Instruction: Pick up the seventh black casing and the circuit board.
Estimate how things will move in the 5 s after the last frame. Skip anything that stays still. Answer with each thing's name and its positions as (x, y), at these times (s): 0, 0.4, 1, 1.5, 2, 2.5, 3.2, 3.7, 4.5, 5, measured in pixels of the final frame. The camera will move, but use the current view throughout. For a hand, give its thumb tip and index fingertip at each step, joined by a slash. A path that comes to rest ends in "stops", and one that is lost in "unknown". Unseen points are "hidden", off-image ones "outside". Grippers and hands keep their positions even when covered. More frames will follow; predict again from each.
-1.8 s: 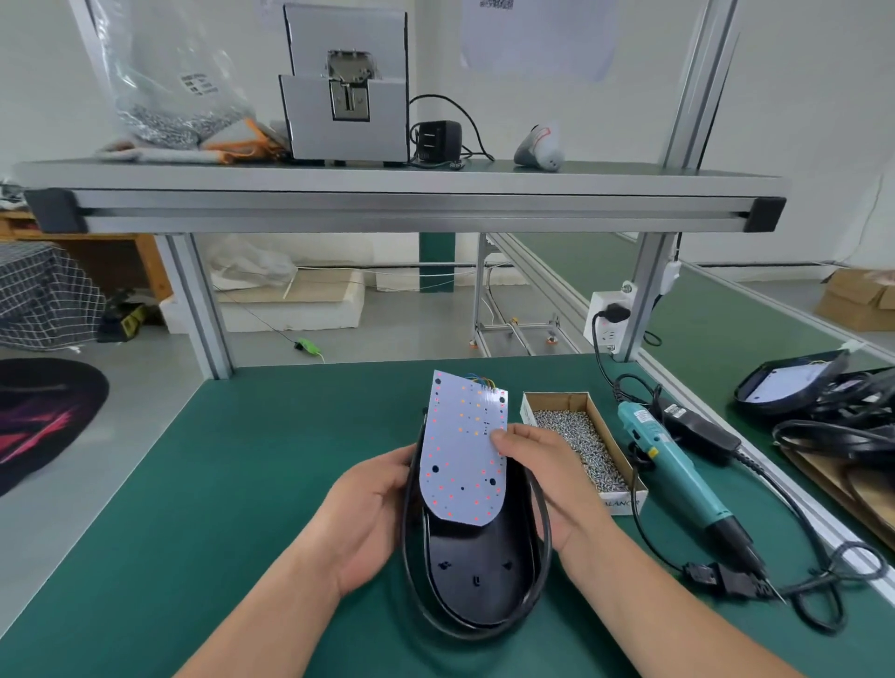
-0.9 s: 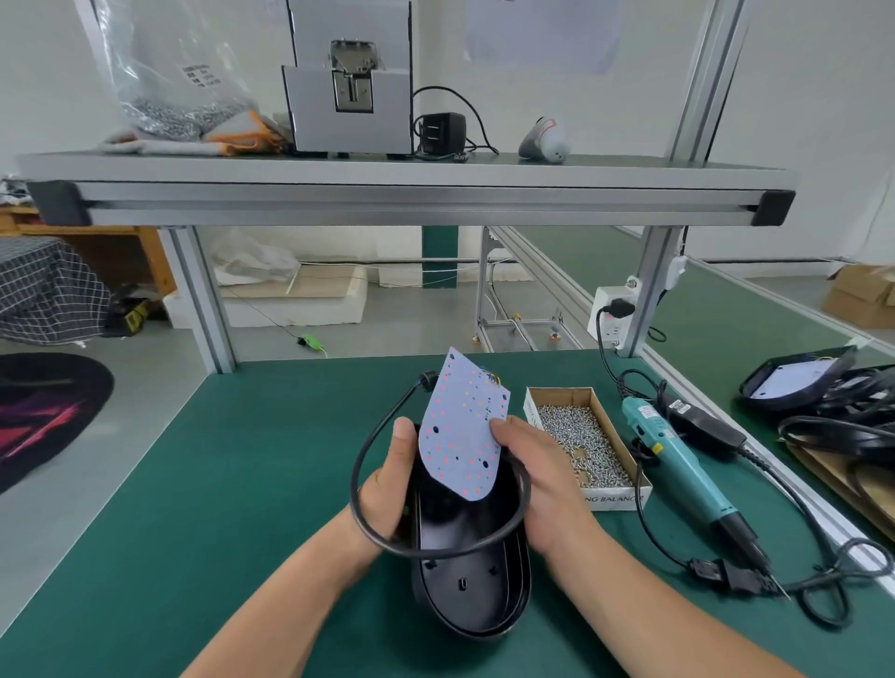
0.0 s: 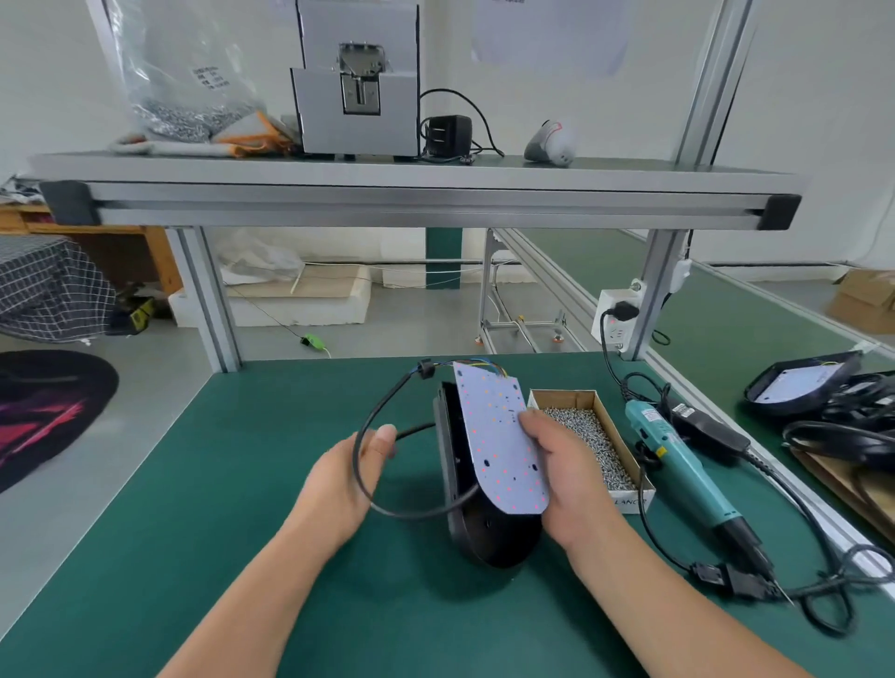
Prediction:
black plastic casing: (482, 489) (472, 486) (477, 482) (477, 475) (478, 486) (457, 511) (450, 511) (434, 493) (418, 475) (407, 485)
white LED circuit board: (499, 439) (498, 441) (499, 430) (507, 421) (498, 438) (486, 472) (493, 463) (488, 477) (489, 480) (485, 500)
left hand: (391, 419)/(394, 459) (331, 416)/(325, 435) (426, 475)/(412, 475) (399, 445)/(393, 442) (354, 430)/(353, 435) (376, 436)/(373, 426) (357, 471)/(377, 449) (373, 458)/(369, 459) (379, 471)/(394, 450) (372, 467)/(387, 437)
right hand: (516, 421)/(503, 422) (508, 424)/(492, 428) (517, 421)/(491, 415) (522, 419)/(497, 412) (505, 434)/(486, 440) (502, 446)/(496, 456) (509, 442)/(497, 445) (506, 443)/(484, 439) (503, 445)/(497, 452) (483, 440)/(481, 397)

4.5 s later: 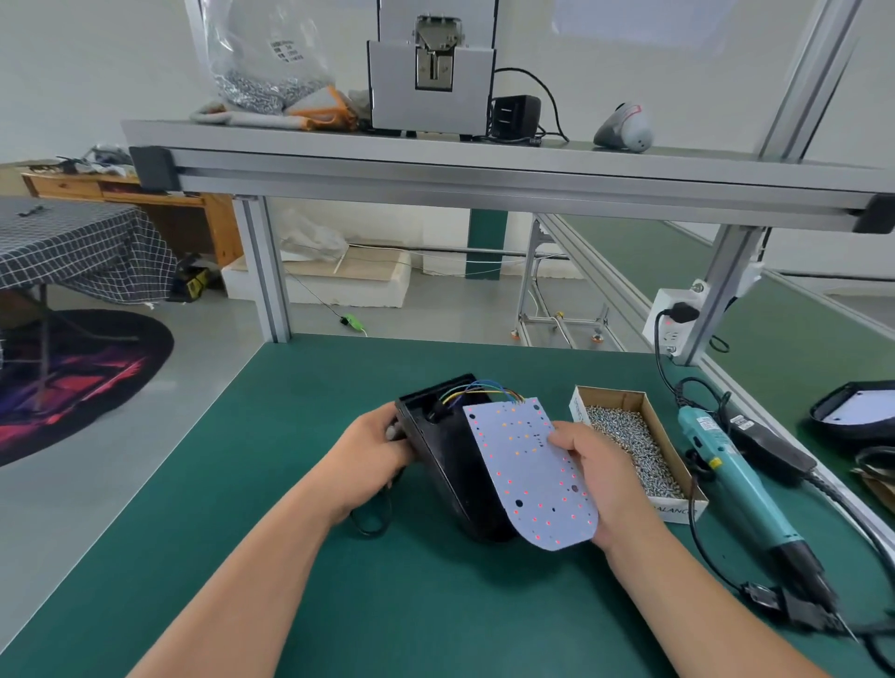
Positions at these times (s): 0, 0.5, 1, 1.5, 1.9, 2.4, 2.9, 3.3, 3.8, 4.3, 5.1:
black plastic casing: (459, 459) (448, 467) (449, 470) (445, 472) (439, 472) (443, 477) (442, 477) (443, 477) (453, 481) (451, 482) (463, 488)
white LED circuit board: (530, 471) (524, 491) (528, 533) (537, 530) (536, 545) (527, 547) (527, 545) (525, 534) (529, 535) (530, 542) (544, 549)
left hand: (421, 450)/(437, 431) (415, 445)/(431, 418) (420, 438)/(428, 417) (417, 436)/(424, 407) (415, 438)/(420, 408) (412, 447)/(422, 413) (416, 443)/(424, 409) (422, 439)/(428, 407) (430, 442)/(441, 408) (432, 444)/(445, 409) (429, 449)/(453, 424)
right hand: (547, 438)/(541, 444) (527, 431)/(527, 387) (433, 410)/(450, 404) (432, 416)/(436, 395) (425, 414)/(433, 401) (432, 416)/(432, 423) (430, 418)/(429, 414) (429, 419)/(419, 416) (431, 425)/(438, 423) (444, 423)/(424, 420) (418, 452)/(446, 388)

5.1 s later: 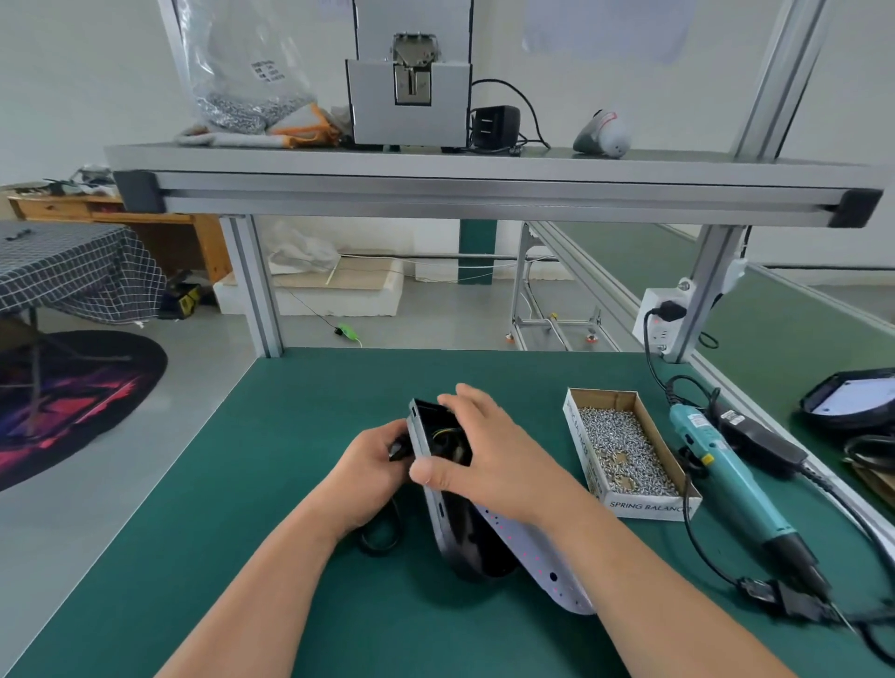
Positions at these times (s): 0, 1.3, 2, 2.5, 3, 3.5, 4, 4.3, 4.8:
black plastic casing: (459, 496) (474, 480) (474, 474) (496, 491) (494, 490) (488, 490) stops
white LED circuit board: (541, 554) (540, 537) (541, 516) (496, 479) (494, 489) (488, 489) (494, 502) stops
left hand: (423, 458)/(447, 433) (443, 430)/(448, 428) (434, 445)/(442, 406) (446, 459)/(455, 403) (450, 452)/(449, 396) (465, 444)/(462, 407) (472, 452)/(469, 413) (467, 450)/(465, 410) (469, 443)/(462, 408)
right hand: (411, 463)/(438, 397) (471, 436)/(490, 408) (533, 460)/(523, 421) (529, 437)/(528, 399) (517, 449)/(525, 398) (509, 431)/(511, 387) (500, 470)/(476, 459) (502, 452)/(523, 455) (545, 394)/(519, 395)

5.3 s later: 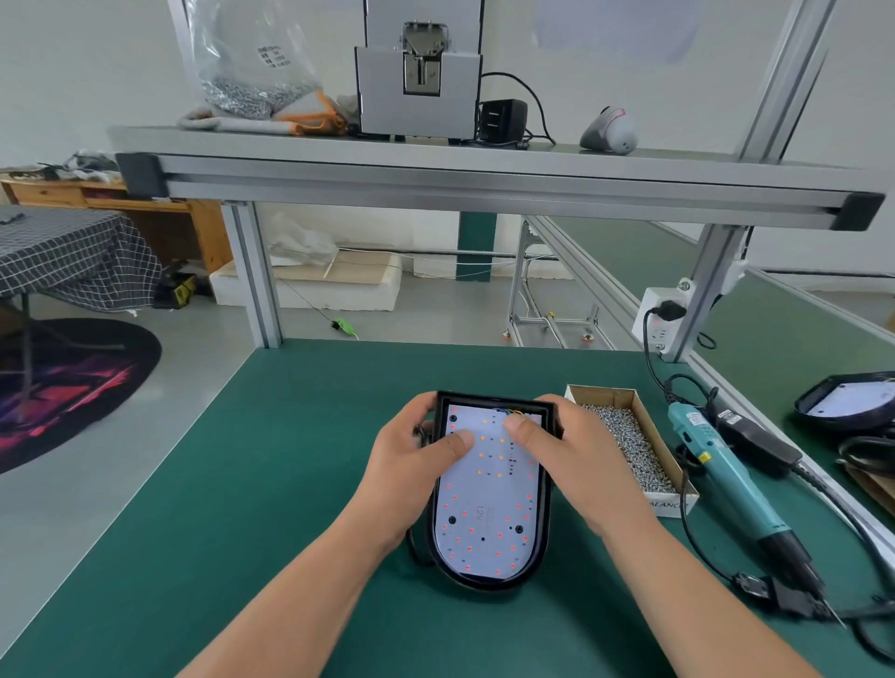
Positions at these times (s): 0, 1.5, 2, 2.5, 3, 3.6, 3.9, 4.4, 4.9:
black plastic casing: (491, 489) (494, 504) (471, 460) (541, 402) (551, 393) (493, 464) (482, 498) (482, 500) (492, 492)
white LED circuit board: (489, 491) (494, 506) (473, 461) (538, 406) (547, 397) (494, 468) (484, 499) (484, 502) (496, 493)
left hand: (472, 434)/(468, 401) (476, 452)/(472, 414) (446, 421)/(433, 392) (401, 403)/(364, 451) (442, 489)/(425, 478) (410, 436)/(417, 454) (400, 419)/(417, 404) (437, 440)/(430, 411) (423, 419)/(419, 406)
right hand: (513, 418)/(514, 419) (516, 441)/(528, 444) (486, 464)/(489, 430) (540, 420)/(535, 392) (549, 409)/(549, 384) (501, 474)/(497, 436) (493, 502)/(487, 442) (536, 421)/(548, 448) (703, 458)/(731, 451)

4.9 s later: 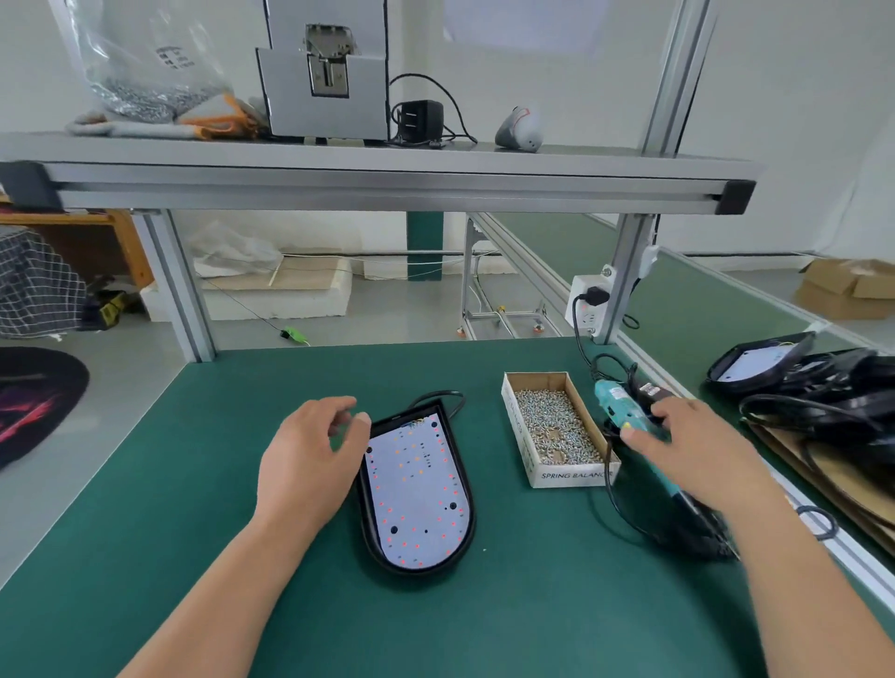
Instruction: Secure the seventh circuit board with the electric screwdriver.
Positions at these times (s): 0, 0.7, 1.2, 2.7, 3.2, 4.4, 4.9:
teal electric screwdriver: (650, 447) (667, 415) (667, 411) (622, 403) (533, 375) (557, 378) (559, 378)
small silver screws: hidden hidden hidden (398, 410) (404, 433) (457, 469) (460, 471)
left hand: (360, 417)/(356, 405) (524, 443)/(529, 448) (540, 442)/(549, 449) (401, 412)/(410, 399) (403, 436)/(411, 432) (453, 477)/(465, 487) (455, 480)/(466, 491)
right hand: (623, 428)/(649, 419) (640, 403)/(628, 411) (641, 399)/(622, 397) (600, 392)/(582, 385) (518, 350)/(508, 349) (533, 356)/(530, 349) (533, 357)/(532, 348)

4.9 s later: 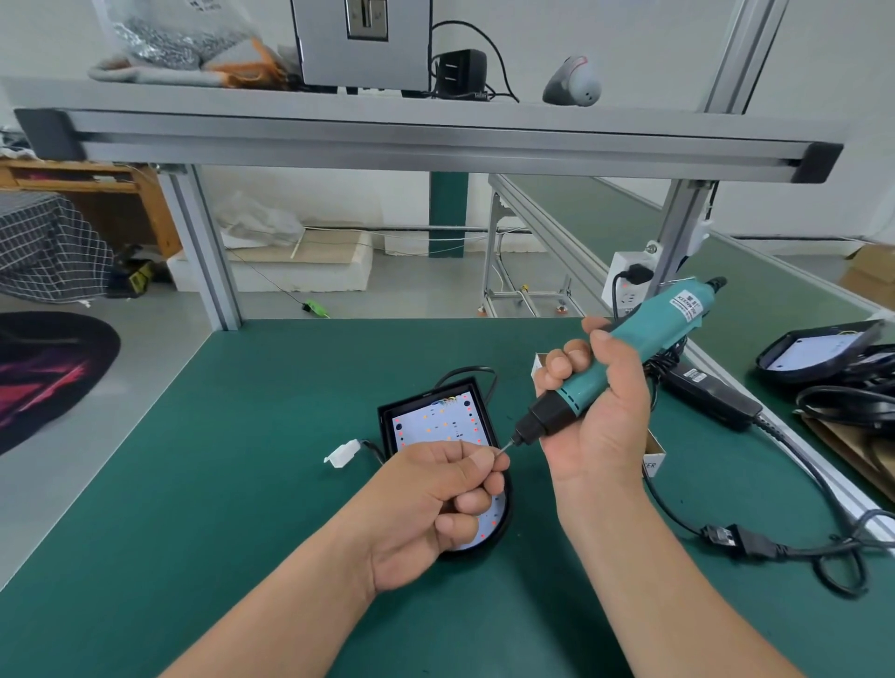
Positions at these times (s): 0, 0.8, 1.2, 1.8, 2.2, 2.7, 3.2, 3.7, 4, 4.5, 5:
black plastic casing: (447, 456) (447, 456) (447, 456) (456, 474) (457, 477) (455, 480) (459, 476) (449, 470) stops
white LED circuit board: (445, 433) (445, 433) (445, 433) (455, 480) (452, 483) (453, 497) (459, 479) (451, 474) stops
teal electric screwdriver: (618, 359) (602, 368) (594, 375) (571, 371) (546, 371) (503, 369) (557, 355) (602, 368) (604, 368) (615, 364) (614, 363)
small silver screws: (498, 454) (481, 443) hidden hidden hidden hidden hidden hidden hidden (483, 451) (483, 449)
left hand: (492, 463)/(504, 476) (465, 448)/(474, 457) (445, 424)/(446, 444) (460, 452)/(413, 453) (461, 450)/(417, 456) (438, 442)/(415, 456) (459, 447)/(416, 458) (405, 419)/(427, 407) (444, 425)/(454, 425) (467, 453)/(481, 447) (479, 451)/(488, 452)
right hand: (582, 336)/(581, 326) (571, 339)/(569, 342) (565, 345)/(559, 347) (526, 365)/(528, 355) (492, 381)/(492, 366) (444, 404)/(452, 395) (487, 379)/(481, 352) (574, 344)/(567, 343) (577, 344)/(569, 341) (594, 336)/(586, 336) (588, 336)/(580, 334)

